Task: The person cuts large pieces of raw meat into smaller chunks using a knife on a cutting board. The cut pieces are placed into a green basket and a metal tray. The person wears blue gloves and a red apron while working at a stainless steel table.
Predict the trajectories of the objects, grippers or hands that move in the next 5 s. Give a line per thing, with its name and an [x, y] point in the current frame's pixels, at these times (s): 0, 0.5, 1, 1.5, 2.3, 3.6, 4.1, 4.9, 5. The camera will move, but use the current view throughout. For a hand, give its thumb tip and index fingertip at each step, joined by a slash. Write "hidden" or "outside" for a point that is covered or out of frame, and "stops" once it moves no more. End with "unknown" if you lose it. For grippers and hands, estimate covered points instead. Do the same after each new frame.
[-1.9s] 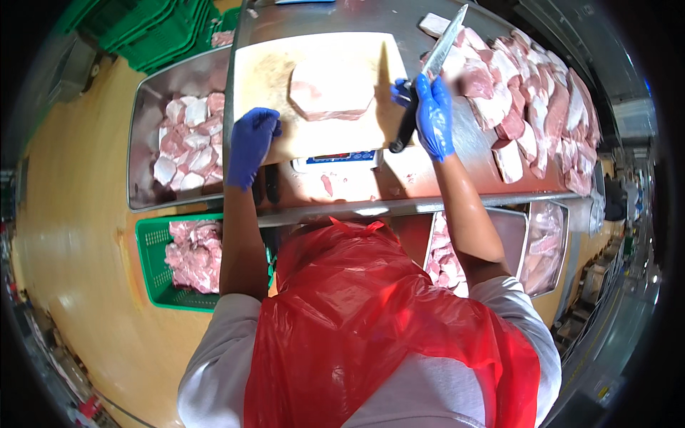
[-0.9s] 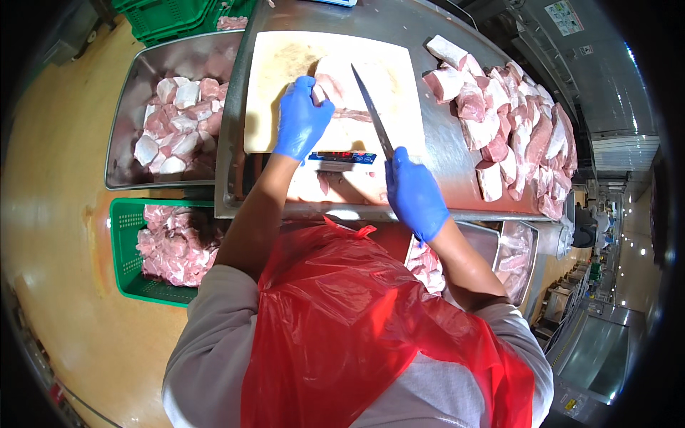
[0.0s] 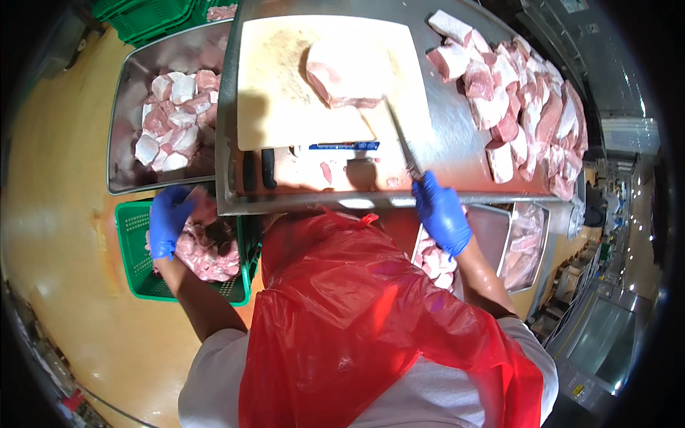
large knife with black handle: [410, 160] [381, 93] [358, 101] [344, 141] [362, 149] [324, 95] [451, 131] [424, 66] [437, 64]
small pork trimming: hidden hidden hidden hidden hidden [314, 103] [191, 214] hidden hidden
left hand: [188, 199]/[185, 192] [321, 43]/[324, 33] [303, 103]/[303, 83] [262, 104]/[261, 93] [260, 120]/[252, 126] [319, 107]/[297, 101] [187, 219]/[179, 206] [299, 84]/[298, 76] [274, 104]/[272, 97]
right hand: [416, 186]/[423, 185] [381, 85]/[370, 91] [366, 121]/[372, 120] [356, 163]/[360, 155] [373, 174]/[381, 162] [347, 120]/[346, 108] [454, 147]/[455, 144] [421, 65]/[409, 63] [434, 58]/[418, 62]

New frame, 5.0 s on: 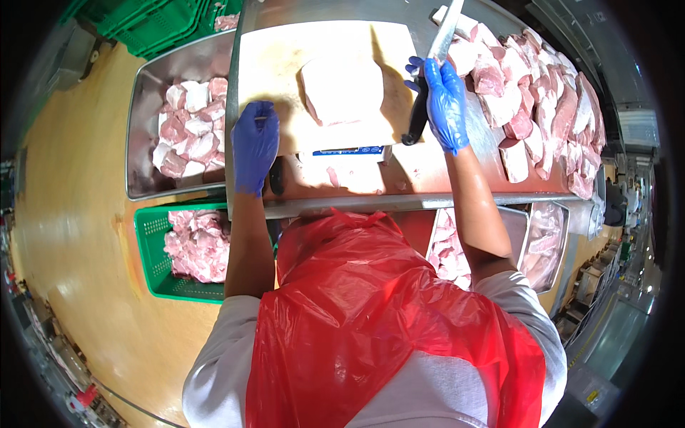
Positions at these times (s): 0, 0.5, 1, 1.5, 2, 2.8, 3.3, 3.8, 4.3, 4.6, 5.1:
large knife with black handle: [435, 64] [323, 105] [435, 142] [368, 120] [446, 128] [389, 117] [345, 133] [351, 114] [384, 166] [433, 166] [432, 104]
small pork trimming: hidden hidden [348, 127] [343, 125] [202, 220] hidden hidden hidden hidden hidden hidden
small pork trimming: hidden hidden hidden hidden hidden hidden hidden [319, 102] [299, 114] [205, 210] hidden
left hand: [276, 114]/[274, 107] [313, 141]/[307, 124] [327, 133]/[324, 120] [345, 142]/[345, 132] [210, 226]/[205, 221] [303, 115]/[296, 96] [274, 122]/[275, 112] [316, 103]/[311, 99] [285, 118]/[280, 115] [194, 212]/[193, 208] [262, 74]/[263, 57]
right hand: [431, 58]/[415, 64] [342, 123]/[346, 115] [437, 151]/[443, 147] [386, 129]/[377, 118] [443, 145]/[446, 148] [382, 132]/[388, 138] [358, 165]/[362, 153] [358, 157]/[369, 136] [401, 194]/[405, 180] [431, 189]/[440, 188] [424, 108]/[415, 116]

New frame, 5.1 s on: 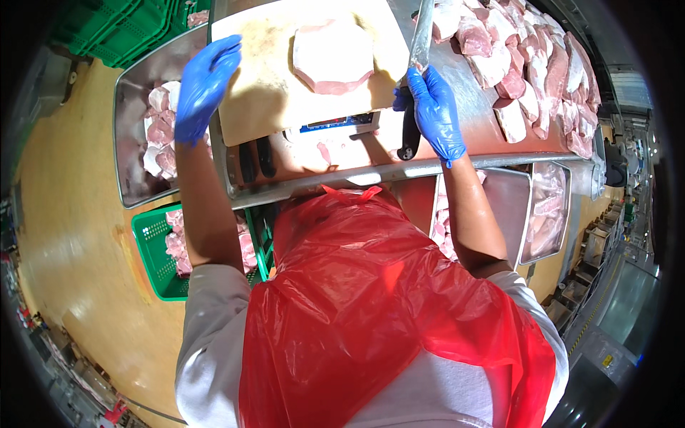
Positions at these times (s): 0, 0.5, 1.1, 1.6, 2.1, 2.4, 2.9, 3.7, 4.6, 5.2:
large knife with black handle: [417, 64] [402, 75] [310, 10] [494, 147] [501, 202] [504, 178] [463, 115] [367, 69] [343, 88] [305, 103]
rounded pork piece with white fat cap: [333, 57] [332, 57] [180, 80] hidden hidden hidden hidden [158, 164] stops
pink pork piece with lean face: [473, 37] [473, 37] [473, 37] [473, 37] [475, 32] [461, 24] [314, 42] [308, 59] [307, 56] [310, 64]
left hand: [237, 56]/[236, 40] [297, 33]/[295, 21] [216, 76]/[204, 64] [457, 34]/[467, 16] [474, 42]/[481, 36] [475, 16]/[475, 13] [342, 84]/[349, 70] [320, 98]/[318, 86] [326, 85]/[322, 82] [273, 83]/[273, 75]
right hand: [410, 69]/[401, 79] [393, 74]/[382, 80] [315, 38]/[301, 39] [487, 154]/[478, 150] [497, 204]/[489, 201] [499, 182]/[492, 180] [459, 122]/[450, 120] [364, 85]/[365, 96] [341, 95]/[338, 108] [306, 118]/[315, 119]

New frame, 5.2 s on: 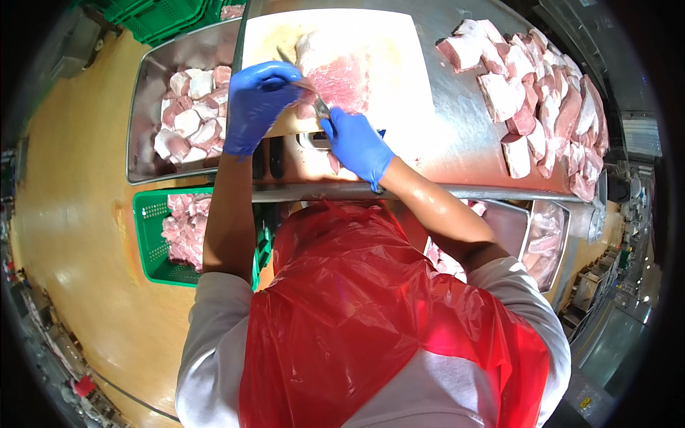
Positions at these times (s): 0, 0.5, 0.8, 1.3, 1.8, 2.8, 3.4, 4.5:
large knife with black handle: [323, 111] [351, 126] [355, 127] [423, 118] [430, 120] [445, 131] [389, 120] [436, 144]
long thin pork strip: [305, 86] [255, 162] [240, 150] hidden hidden hidden hidden hidden
left hand: [297, 88]/[299, 80] [231, 180]/[225, 176] [202, 175]/[198, 161] [193, 158]/[186, 144] [348, 82]/[365, 32] [308, 118]/[305, 105] [312, 125]/[308, 125] [301, 110]/[314, 93]
right hand: [322, 126]/[330, 128] [370, 149]/[373, 141] [368, 145]/[370, 130] [418, 135]/[421, 134] [424, 135]/[426, 140] [453, 140]/[458, 132] [406, 131]/[398, 118] [435, 157]/[437, 162]

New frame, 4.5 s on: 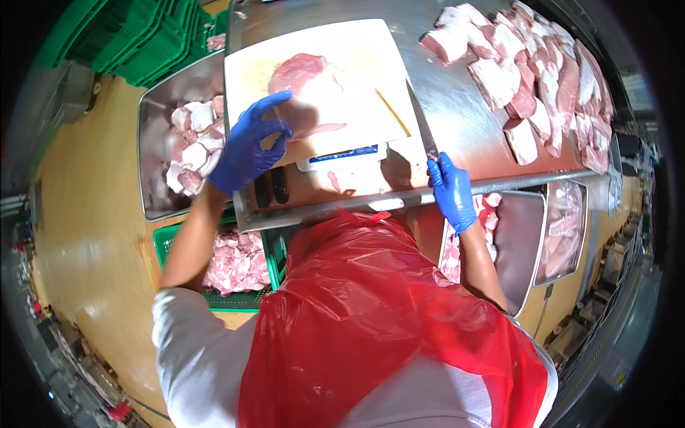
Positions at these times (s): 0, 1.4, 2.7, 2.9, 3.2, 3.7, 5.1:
large knife with black handle: [430, 148] [412, 155] [321, 104] [297, 94] [388, 169] [302, 112] [353, 134]
left hand: [286, 141]/[296, 122] [246, 166]/[242, 164] [292, 129]/[289, 122] [276, 132]/[275, 130] [248, 134]/[243, 128] [289, 127]/[277, 126] [299, 139]/[295, 118]
right hand: [430, 161]/[434, 165] [429, 166]/[430, 153] [325, 117]/[334, 116] [298, 105]/[308, 103] [398, 181]/[404, 173] [317, 126]/[319, 116] [357, 158]/[365, 150]

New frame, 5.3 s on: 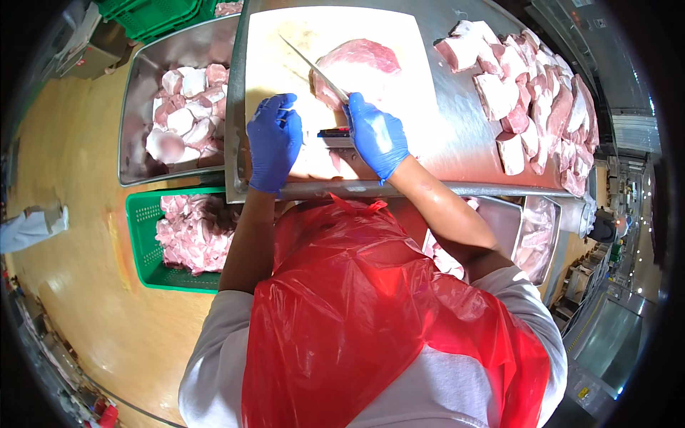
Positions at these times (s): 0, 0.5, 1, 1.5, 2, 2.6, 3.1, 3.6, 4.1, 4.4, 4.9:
large knife with black handle: [342, 96] [413, 147] [356, 77] [330, 90] [423, 175] [448, 104] [490, 181] [480, 202] [489, 228] [496, 191] [473, 148]
pink pork piece with lean face: [355, 73] [355, 73] [355, 73] [355, 73] [355, 73] [367, 77] [244, 57] hidden hidden hidden hidden
blocky pork piece with fat layer: [457, 52] [457, 52] [457, 52] [457, 52] [457, 52] [457, 52] [457, 52] [461, 51] [439, 53] [465, 56] [348, 58]
pink pork sliver: hidden hidden [336, 100] [308, 101] [240, 167] hidden hidden hidden hidden hidden hidden
left hand: [290, 112]/[293, 99] [324, 102]/[317, 94] [335, 102]/[328, 94] [305, 106]/[302, 106] [214, 177]/[211, 173] [374, 92]/[362, 42] [237, 74]/[235, 39] [465, 66]/[456, 28] [454, 57]/[441, 41] [478, 62]/[480, 48] [323, 49]/[325, 20]
right hand: [351, 116]/[358, 110] [422, 164]/[427, 157] [362, 104]/[368, 96] [344, 121]/[350, 109] [432, 189]/[437, 181] [441, 123]/[445, 123] [480, 193]/[483, 190] [474, 212]/[474, 213] [483, 233]/[481, 235] [489, 200]/[488, 203] [467, 160]/[465, 162]

